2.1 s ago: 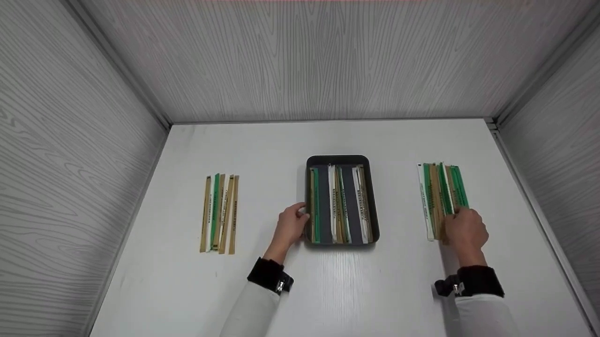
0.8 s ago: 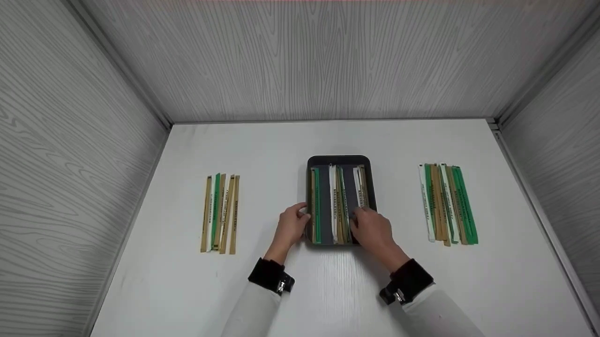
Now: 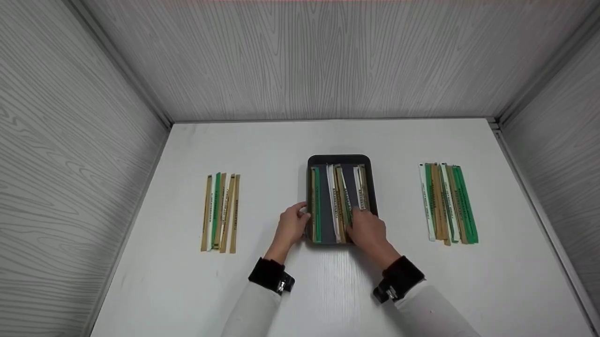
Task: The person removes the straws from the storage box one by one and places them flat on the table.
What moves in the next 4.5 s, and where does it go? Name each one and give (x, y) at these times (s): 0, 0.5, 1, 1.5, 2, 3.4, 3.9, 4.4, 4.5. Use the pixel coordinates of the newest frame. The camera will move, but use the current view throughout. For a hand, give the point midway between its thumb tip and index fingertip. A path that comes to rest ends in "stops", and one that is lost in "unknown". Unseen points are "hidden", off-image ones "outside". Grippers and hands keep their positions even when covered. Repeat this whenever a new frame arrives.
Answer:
white paper-wrapped straw: (347, 198) (348, 198) (351, 190) (387, 182) (449, 198) stops
right hand: (347, 219) (347, 221) (354, 208) (390, 201) (447, 210) (373, 204) (353, 220) stops

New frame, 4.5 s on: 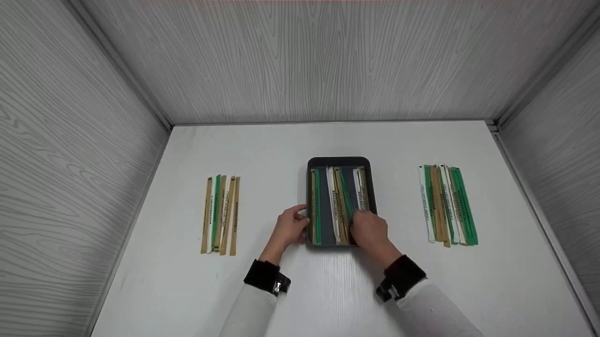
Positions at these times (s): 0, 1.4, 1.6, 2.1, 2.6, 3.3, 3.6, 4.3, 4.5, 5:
green paper-wrapped straw: (348, 203) (411, 183) (426, 187) (432, 198) (429, 201) stops
right hand: (354, 221) (405, 205) (420, 208) (431, 217) (431, 217) (400, 206) (371, 208) (352, 219) (354, 218) (354, 224)

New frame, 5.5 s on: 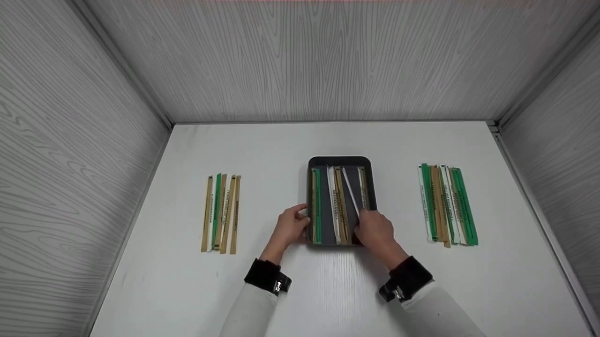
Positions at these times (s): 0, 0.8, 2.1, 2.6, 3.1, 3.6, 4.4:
white paper-wrapped straw: (353, 199) (377, 185) (443, 200) stops
right hand: (358, 223) (380, 207) (437, 220) (435, 218) (392, 208) (347, 223) (345, 223)

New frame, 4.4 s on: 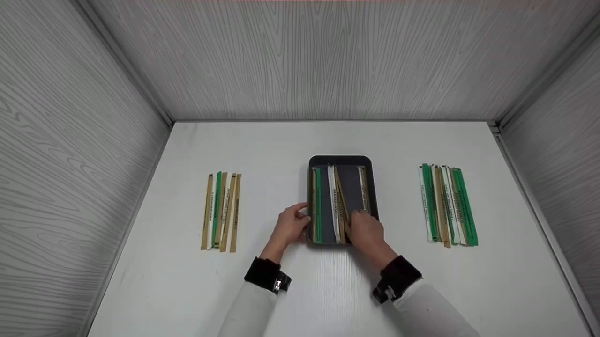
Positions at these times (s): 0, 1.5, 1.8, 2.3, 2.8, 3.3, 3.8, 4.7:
brown paper-wrapped straw: (343, 202) (409, 186) (438, 194) (445, 200) stops
right hand: (346, 222) (415, 211) (438, 218) (444, 223) (441, 215) (393, 212) (354, 219) (346, 223)

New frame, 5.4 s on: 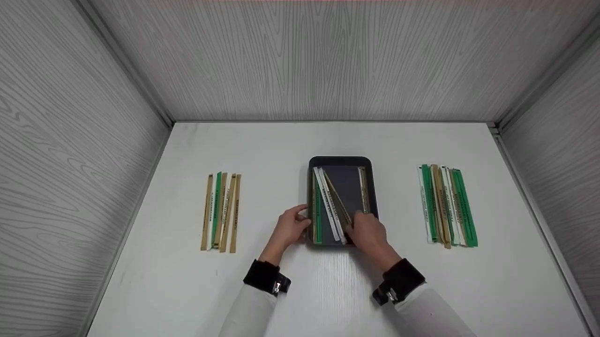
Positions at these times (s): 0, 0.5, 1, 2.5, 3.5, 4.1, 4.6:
brown paper-wrapped straw: (339, 203) (346, 197) (383, 182) (446, 200) (448, 206) stops
left hand: (305, 208) (305, 208) (305, 208) (305, 208) (305, 208) (304, 204) (321, 206)
right hand: (349, 223) (355, 220) (389, 207) (440, 214) (372, 204) stops

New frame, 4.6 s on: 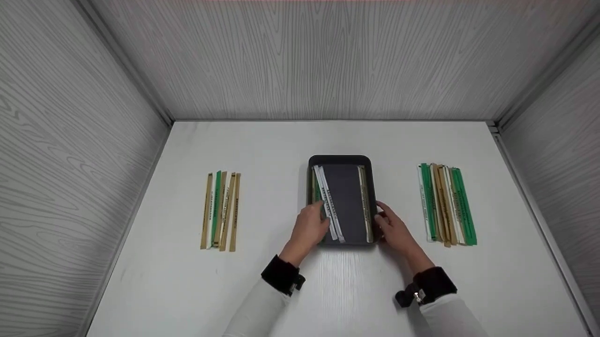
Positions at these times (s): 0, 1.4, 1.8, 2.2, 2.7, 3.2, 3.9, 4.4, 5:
white paper-wrapped straw: (326, 203) (336, 197) (338, 196) (342, 192) (288, 183) (234, 187) (209, 205) (211, 209) (211, 209)
green paper-wrapped straw: (317, 194) (330, 199) (333, 199) (337, 205) stops
white paper-wrapped straw: (332, 205) (345, 203) stops
left hand: (321, 204) (325, 223) (325, 225) (321, 213) (276, 201) (226, 204) (201, 218) unknown

